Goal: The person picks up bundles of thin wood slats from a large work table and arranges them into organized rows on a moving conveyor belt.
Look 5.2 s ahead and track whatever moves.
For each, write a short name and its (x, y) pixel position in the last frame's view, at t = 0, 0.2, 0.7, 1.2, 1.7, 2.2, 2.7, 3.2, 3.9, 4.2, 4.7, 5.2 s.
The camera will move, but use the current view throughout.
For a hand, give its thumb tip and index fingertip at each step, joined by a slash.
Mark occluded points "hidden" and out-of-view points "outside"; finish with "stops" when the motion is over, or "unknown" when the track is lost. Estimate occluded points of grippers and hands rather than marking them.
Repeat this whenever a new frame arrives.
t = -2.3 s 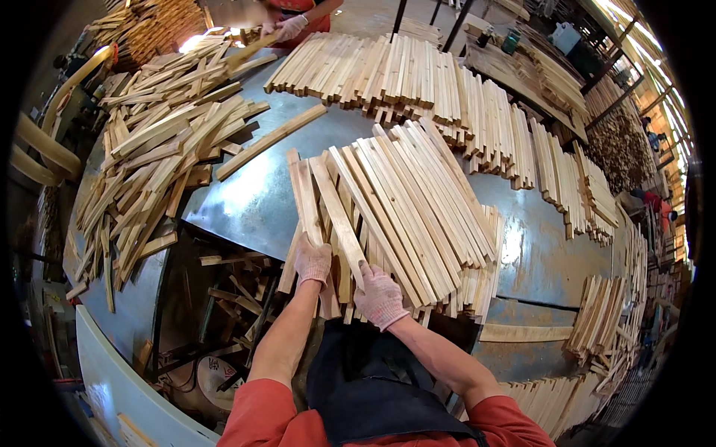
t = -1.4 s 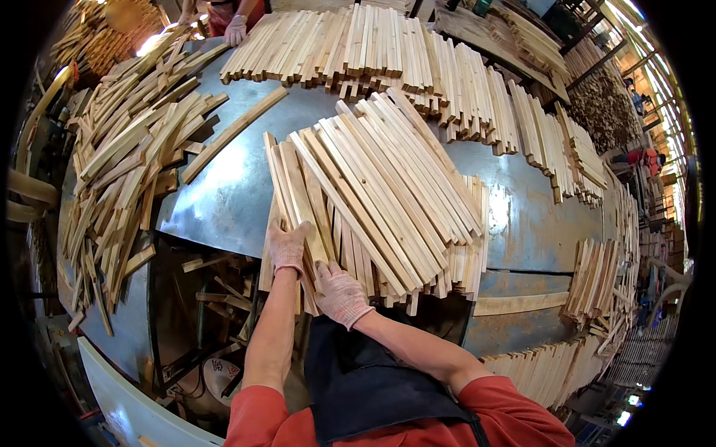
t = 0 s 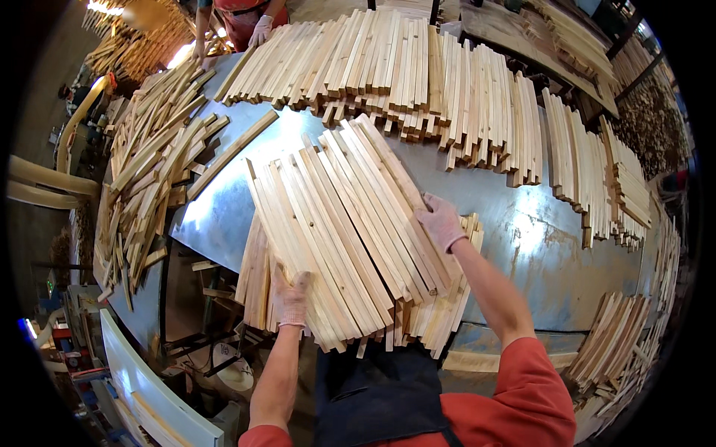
wide bundle of pale wood slats: (345, 235) (340, 242) (350, 229) (340, 239) (341, 244) (261, 264) (162, 444) outside hidden hidden outside outside
left hand: (308, 274)/(280, 260) (308, 284)/(290, 269) (305, 263)/(295, 255) (307, 265)/(291, 274) (311, 277)/(290, 271) (267, 343)/(237, 330) outside outside outside outside outside outside
right hand: (418, 208)/(426, 194) (418, 208)/(420, 194) (426, 194)/(421, 191) (401, 209)/(408, 216) (403, 219)/(406, 222) (375, 236)/(382, 240) (223, 415)/(222, 384) outside outside outside outside outside

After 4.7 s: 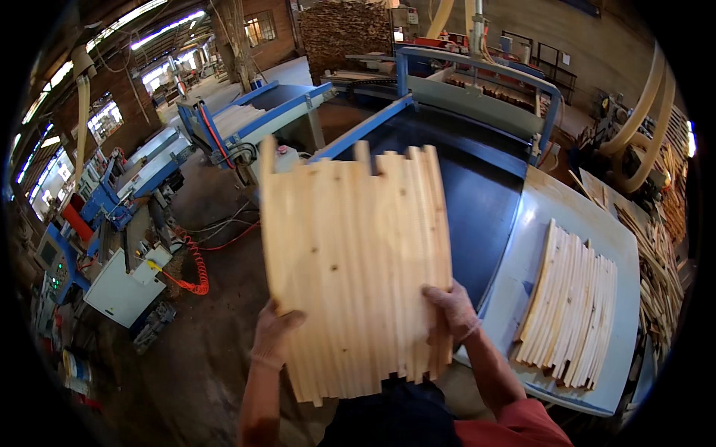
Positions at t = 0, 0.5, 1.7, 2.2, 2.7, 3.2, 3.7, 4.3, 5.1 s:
wide bundle of pale wood slats: (356, 274) (417, 247) (366, 181) (358, 179) stops
bundle of knotty wood slats: (568, 307) (568, 307) (568, 307) (560, 322) (557, 330) (483, 243) (455, 229) (456, 225) (457, 223)
left hand: (302, 315)/(298, 297) (382, 228)/(379, 231) (370, 193)/(375, 182) (480, 288)/(484, 274) (503, 293)/(500, 266) (427, 243)/(425, 219) (394, 225)/(389, 204) (391, 226)/(384, 206) (391, 224)/(383, 207)
right hand: (425, 288)/(426, 280) (455, 259)/(466, 254) (399, 204)/(416, 208) (604, 331)/(615, 332) (606, 330)/(601, 348) (524, 265)/(528, 282) (488, 251)/(498, 264) stops

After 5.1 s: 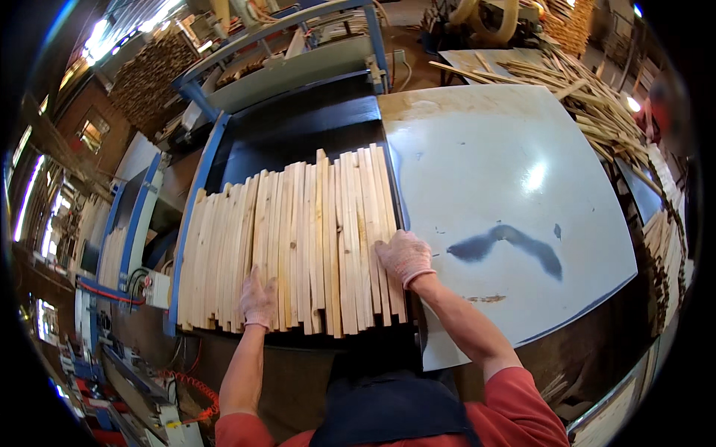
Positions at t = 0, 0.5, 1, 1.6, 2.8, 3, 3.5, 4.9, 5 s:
narrow bundle of pale wood slats: hidden hidden (668, 260) (668, 260) (668, 260) (668, 260) (667, 256) (668, 236) (663, 232)
left hand: (273, 280)/(255, 267) (273, 271)/(252, 257) (274, 338)/(256, 322) (435, 382)/(431, 385) (649, 270)/(644, 265) (655, 254)/(651, 245) (660, 244)/(655, 240) (666, 253)/(660, 232) (661, 256)/(653, 234)
right hand: (380, 242)/(399, 242) (443, 348)/(449, 331) (454, 432)/(449, 432) outside (638, 335)/(637, 336) (659, 311)/(656, 312) (669, 282)/(667, 289) (672, 255)/(671, 260) (669, 250)/(668, 252)

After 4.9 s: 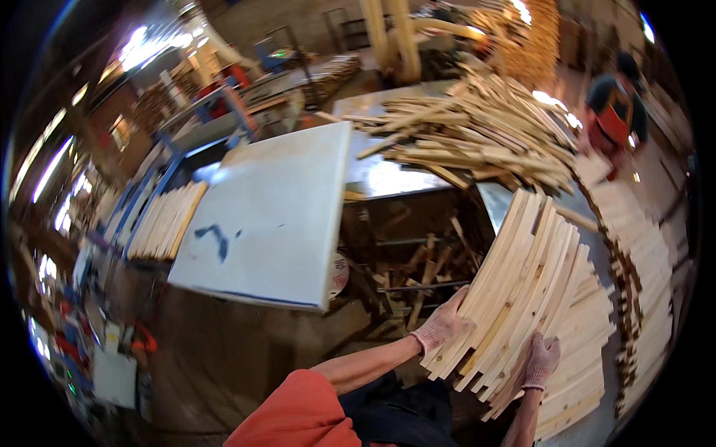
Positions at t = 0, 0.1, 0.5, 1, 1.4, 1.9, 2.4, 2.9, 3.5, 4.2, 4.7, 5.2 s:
narrow bundle of pale wood slats: (509, 296) (463, 283) (278, 280) (239, 236) (224, 222) stops
single yellowish wood slat: hidden hidden hidden hidden hidden (217, 211) (173, 193) (128, 212) (143, 211) stops
left hand: (465, 323)/(462, 283) (417, 318)/(408, 277) (249, 305)/(247, 287) (213, 247)/(209, 242) (219, 244)/(212, 224) (229, 251)/(223, 230) (176, 225)/(189, 216) (134, 230)/(136, 230) (151, 229)/(150, 224) (164, 208)/(161, 201) (153, 187)/(148, 181) (168, 194)/(165, 188)
right hand: (534, 334)/(536, 342) (501, 322)/(509, 325) (309, 286)/(330, 287) (246, 240)/(267, 243) (241, 194)/(257, 182) (237, 158)/(252, 151) (219, 156)/(228, 153) (190, 205)/(200, 202) (200, 218)/(205, 212) (197, 220)/(201, 213) stops

